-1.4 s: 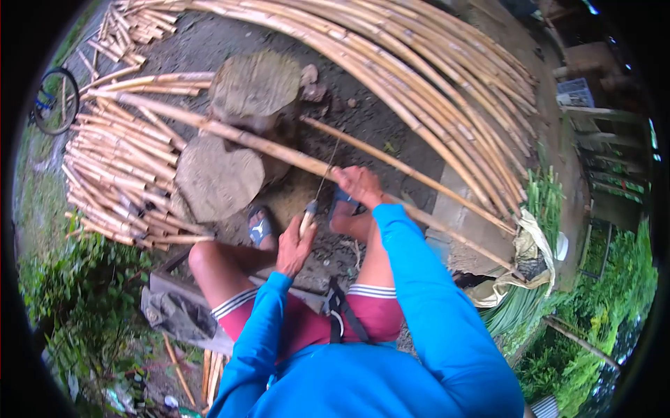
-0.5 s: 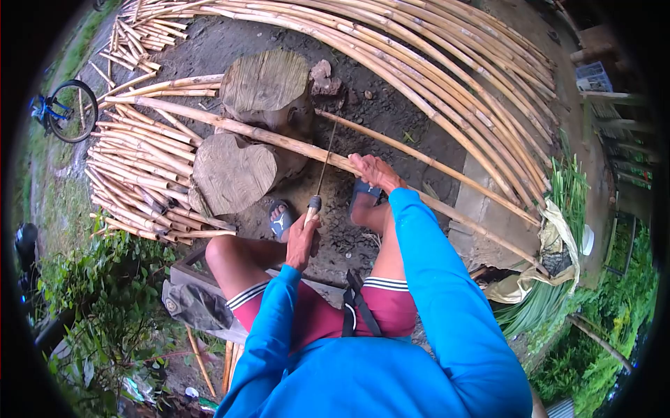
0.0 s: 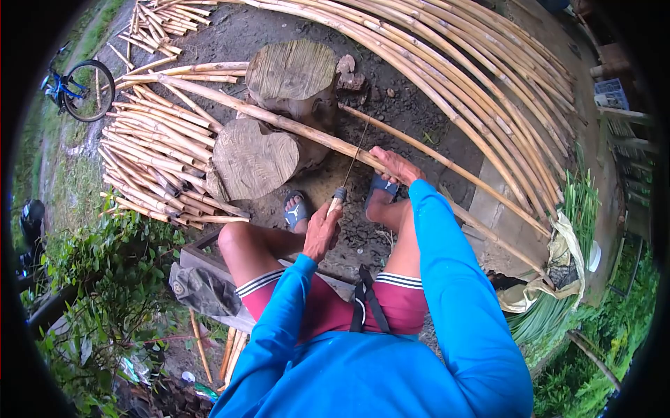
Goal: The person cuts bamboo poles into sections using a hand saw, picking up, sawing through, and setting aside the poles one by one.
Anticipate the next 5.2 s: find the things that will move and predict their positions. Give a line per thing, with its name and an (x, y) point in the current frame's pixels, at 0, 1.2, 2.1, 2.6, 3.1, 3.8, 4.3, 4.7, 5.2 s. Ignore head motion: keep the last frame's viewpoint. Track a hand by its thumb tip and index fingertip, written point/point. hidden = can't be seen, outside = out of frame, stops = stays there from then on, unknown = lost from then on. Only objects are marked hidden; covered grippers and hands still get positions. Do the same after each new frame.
hand saw: (342, 190) (339, 212) (338, 208) (352, 182) (350, 186) (334, 215) (352, 175) (349, 179) (329, 222)
left hand: (339, 207)/(339, 218) (336, 233)/(328, 239) (338, 230)/(331, 231) (350, 203)/(334, 212) (348, 210)/(341, 216) (334, 236)/(329, 236) (347, 202)/(335, 211) (347, 204)/(335, 209) (330, 244)/(328, 246)
right hand: (372, 149)/(376, 169) (368, 159)/(380, 169) (369, 157)/(378, 166) (377, 176)/(385, 172) (381, 174)/(389, 169) stops

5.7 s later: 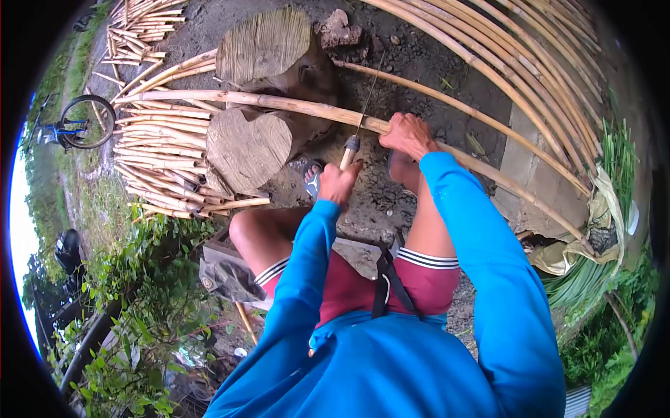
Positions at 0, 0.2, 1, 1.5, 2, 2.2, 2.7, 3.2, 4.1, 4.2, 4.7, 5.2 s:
hand saw: (356, 136) (340, 186) (351, 142) (335, 201) (337, 197) (352, 136) (349, 146) (352, 135) (354, 138) (352, 144) (349, 160) (334, 202)
left hand: (360, 174)/(346, 184) (345, 209)/(341, 220) (350, 180)/(346, 176) (340, 219)/(338, 216) (339, 229)/(337, 228) (347, 190)/(354, 170) (351, 191)/(342, 186) (353, 175)/(345, 176) (359, 163)/(353, 173) (354, 184)/(345, 189) (350, 203)/(341, 196) (335, 230)/(331, 233)

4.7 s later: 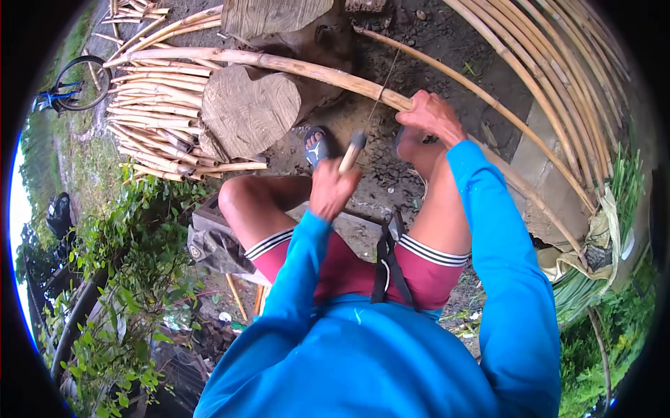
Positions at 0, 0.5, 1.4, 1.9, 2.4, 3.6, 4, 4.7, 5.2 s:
hand saw: (362, 134) (341, 177) (361, 135) (369, 109) (340, 176) (214, 143) (207, 168) (202, 166) (199, 164)
bamboo pole with dark end: (419, 110) (419, 106) (419, 105) (418, 106) (484, 152) (225, 157) (205, 150) (356, 153) (174, 70)
left hand: (358, 181)/(349, 172) (340, 209)/(334, 211) (354, 168)/(345, 174) (366, 149)/(357, 155) (342, 205)/(336, 203) (236, 165)/(242, 170) (222, 171)/(225, 179) (221, 173)/(226, 182) (223, 172)/(227, 176)
right hand: (406, 115)/(418, 112) (399, 118)/(410, 112) (399, 111)/(410, 105) (398, 117)/(410, 110) (404, 116)/(416, 113) (178, 141)/(209, 145) (187, 173)/(216, 134) (462, 260)/(477, 257) (264, 104)/(289, 84)

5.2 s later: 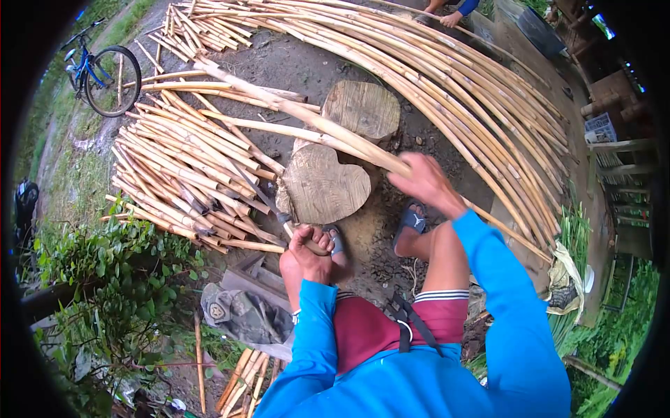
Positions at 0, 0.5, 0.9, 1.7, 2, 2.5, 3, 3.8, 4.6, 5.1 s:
hand saw: (281, 214) (277, 216) (287, 212) (291, 211) (293, 207) (303, 176) (172, 192) (267, 235) (283, 381) outside
bamboo pole with dark end: (319, 123) (342, 143) (327, 141) (298, 139) (304, 136) (306, 179) (202, 239) (254, 262) (264, 401) outside
short bamboo section: (288, 131) (304, 142) (307, 141) (295, 123) (301, 127) (299, 151) (217, 194) (130, 248) hidden hidden
left hand: (304, 228)/(308, 232) (305, 237)/(309, 238) (314, 234)/(314, 234) (315, 233)/(317, 234) (316, 230)/(318, 232) (331, 211)/(334, 207) (197, 212)/(205, 215) (295, 262)/(297, 246) (318, 396)/(317, 386) outside
right hand: (393, 178)/(403, 171) (295, 141)/(310, 128) (292, 149)/(302, 131) (363, 163)/(378, 162) (378, 177)/(384, 176) (444, 278)/(439, 267) (281, 266)/(281, 260) (440, 306)/(439, 293) (415, 240)/(422, 230) (294, 417)/(275, 408)

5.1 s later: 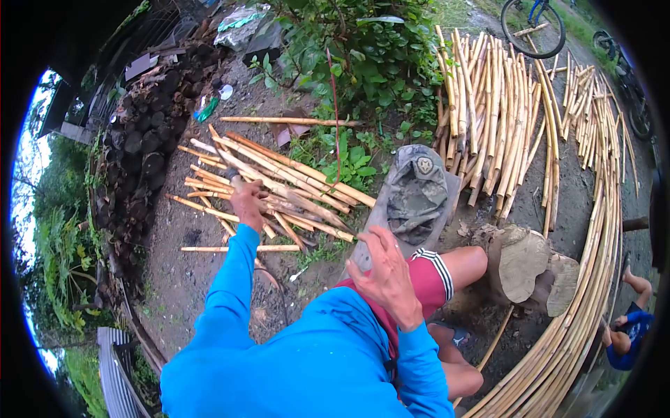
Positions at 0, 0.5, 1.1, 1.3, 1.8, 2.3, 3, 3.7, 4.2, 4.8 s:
hand saw: (232, 173) (487, 242) (504, 223) (498, 221) (505, 232) (509, 224) (508, 232) stops
bamboo pole with dark end: (288, 195) (386, 208) hidden hidden hidden hidden hidden hidden hidden hidden
long bamboo pole: (576, 298) (576, 298) (576, 298) (576, 298) (536, 360) (551, 346) (575, 390) (547, 397) (509, 360) (470, 411)
left hand: (255, 186)/(259, 184) (472, 274)/(473, 269) (484, 245)/(483, 246) (484, 240)/(482, 241) (492, 249)/(491, 248) (490, 247)/(491, 247) (488, 253)/(487, 252) (488, 254)/(483, 253) (484, 251)/(481, 250) (485, 252)/(483, 245)
right hand: (355, 261)/(367, 238) (482, 336)/(477, 334) (479, 339)/(475, 336) (508, 350)/(504, 347) (513, 375)/(513, 381) (510, 379)/(509, 383) outside outside outside outside

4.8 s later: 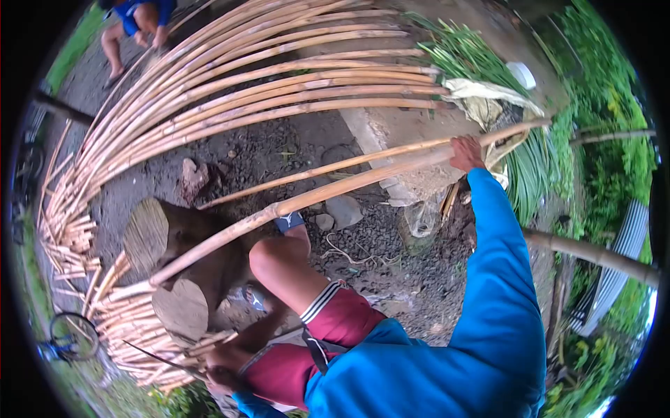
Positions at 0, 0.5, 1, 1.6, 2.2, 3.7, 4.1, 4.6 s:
hand saw: (188, 369) (183, 360) (215, 346) (226, 305) (226, 303) (241, 299) (239, 299) (238, 291)
long bamboo pole: (309, 199) (330, 197) (260, 223) (211, 255) (260, 222) (228, 239) (235, 235) (264, 220)
left hand: (213, 365)/(213, 367) (211, 361)/(210, 363) (236, 355)/(227, 349) (240, 320)/(236, 318) (237, 318)/(243, 322) (247, 312)/(252, 312) (247, 312)/(243, 310) (249, 311)/(245, 305)
right hand: (455, 159)/(454, 147) (418, 175)/(417, 165) (397, 176)/(397, 160) (241, 249)/(234, 226) (234, 249)/(230, 226) (248, 239)/(250, 224) (247, 239)/(247, 225) (244, 241)/(243, 227)

